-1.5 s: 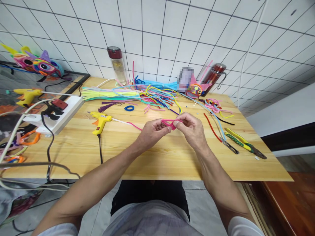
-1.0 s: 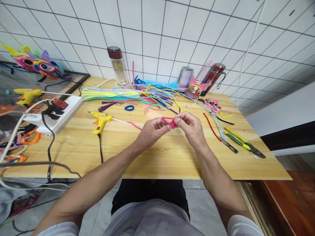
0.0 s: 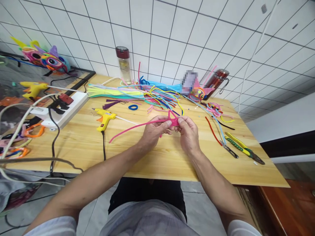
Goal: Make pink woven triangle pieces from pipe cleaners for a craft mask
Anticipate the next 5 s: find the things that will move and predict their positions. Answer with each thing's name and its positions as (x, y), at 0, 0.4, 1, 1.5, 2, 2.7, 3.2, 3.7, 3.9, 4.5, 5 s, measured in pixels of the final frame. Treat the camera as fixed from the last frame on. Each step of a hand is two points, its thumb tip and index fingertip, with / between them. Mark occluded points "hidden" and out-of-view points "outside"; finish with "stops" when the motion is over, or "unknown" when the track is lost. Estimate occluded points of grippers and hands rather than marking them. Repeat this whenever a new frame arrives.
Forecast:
pink woven pipe cleaner piece: (174, 121) (173, 121) (174, 121) (169, 122) (167, 124) (173, 135) (172, 132) (171, 131) stops
left hand: (174, 121)/(169, 120) (172, 119)/(167, 120) (174, 123)/(168, 120) (168, 117)/(166, 122) (165, 119)/(163, 123) (176, 134)/(171, 133) (177, 130)/(172, 131) (175, 130)/(170, 128) (175, 129)/(171, 129) (172, 129)/(169, 130) (170, 129)/(168, 131)
right hand: (178, 118)/(177, 120) (180, 118)/(178, 119) (177, 119)/(178, 124) (176, 121)/(174, 124) (172, 124)/(171, 125) (169, 122)/(170, 123) (173, 118)/(174, 120) (172, 119)/(174, 120) (172, 118)/(174, 120) (171, 120)/(173, 121) (170, 120)/(173, 121)

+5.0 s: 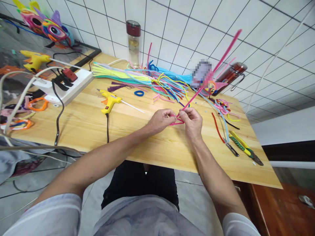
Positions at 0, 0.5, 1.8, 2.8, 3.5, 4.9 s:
pink woven pipe cleaner piece: (176, 121) (171, 118) (173, 112) stops
left hand: (176, 119)/(174, 121) (174, 114)/(171, 116) (172, 109)/(171, 111) (178, 111)/(174, 113) (178, 109)/(173, 107) (175, 106)/(172, 111)
right hand: (178, 110)/(180, 112) (177, 115)/(175, 115) (172, 115)/(173, 120) (173, 116)/(175, 121) (175, 115)/(176, 119) (176, 115)/(178, 118)

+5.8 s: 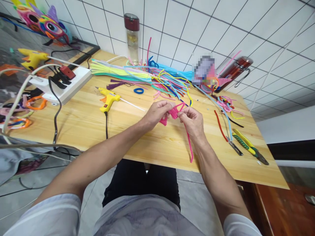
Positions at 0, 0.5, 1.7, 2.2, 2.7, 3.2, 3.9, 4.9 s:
left hand: (177, 103)/(172, 110) (177, 108)/(171, 112) (177, 113)/(178, 106) (177, 119)/(175, 114) (178, 117)/(175, 117) (176, 116)/(173, 117) (175, 109)/(171, 112) (175, 108)/(171, 107)
right hand: (177, 113)/(179, 116) (176, 113)/(179, 116) (176, 110)/(178, 112) (182, 106)/(180, 108) (179, 110)/(180, 112) (181, 107)/(183, 111) (176, 113)/(173, 113) (173, 112)/(176, 116)

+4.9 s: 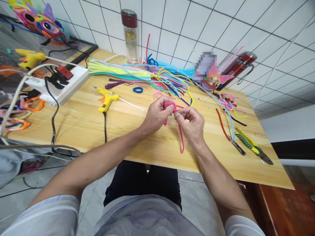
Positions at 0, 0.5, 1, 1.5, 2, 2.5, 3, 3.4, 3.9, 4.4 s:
right hand: (173, 112)/(176, 116) (174, 110)/(178, 116) (176, 111)/(177, 116) (177, 110)/(179, 114) (177, 110)/(180, 114) (175, 111)/(180, 116) (174, 111)/(177, 112) (174, 112)/(177, 113) (176, 109)/(181, 105) (177, 110)/(176, 102)

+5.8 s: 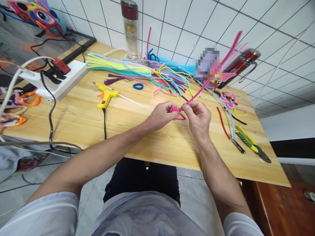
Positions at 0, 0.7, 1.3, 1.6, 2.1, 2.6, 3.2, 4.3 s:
left hand: (178, 114)/(177, 113) (179, 108)/(173, 110) (180, 103)/(173, 107) (177, 100)/(172, 103) (179, 99)/(174, 100) (179, 103)/(177, 99) (179, 100)/(175, 102) (180, 104)/(175, 106)
right hand: (182, 104)/(184, 107) (178, 109)/(176, 110) (176, 111)/(174, 110) (180, 108)/(181, 106) (174, 108)/(177, 113) (178, 110)/(181, 113) (175, 109)/(179, 112) (177, 109)/(177, 105)

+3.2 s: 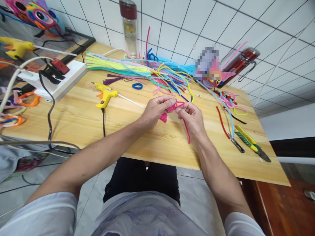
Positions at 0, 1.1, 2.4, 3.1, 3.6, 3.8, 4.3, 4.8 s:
pink woven pipe cleaner piece: (172, 108) (172, 108) (170, 106) (172, 106) (171, 108) (171, 109) (181, 108) (175, 109)
left hand: (178, 100)/(174, 102) (179, 104)/(174, 105) (176, 97)/(171, 101) (174, 93)/(172, 101) (176, 101)/(171, 104) (176, 102)/(170, 106) (174, 114)/(182, 106) (181, 110)/(176, 112)
right hand: (174, 109)/(178, 111) (176, 108)/(177, 105) (173, 107)/(177, 112) (175, 110)/(178, 112) (175, 109)/(178, 113) (176, 111)/(178, 114) (181, 109)/(182, 112) (182, 104)/(183, 103)

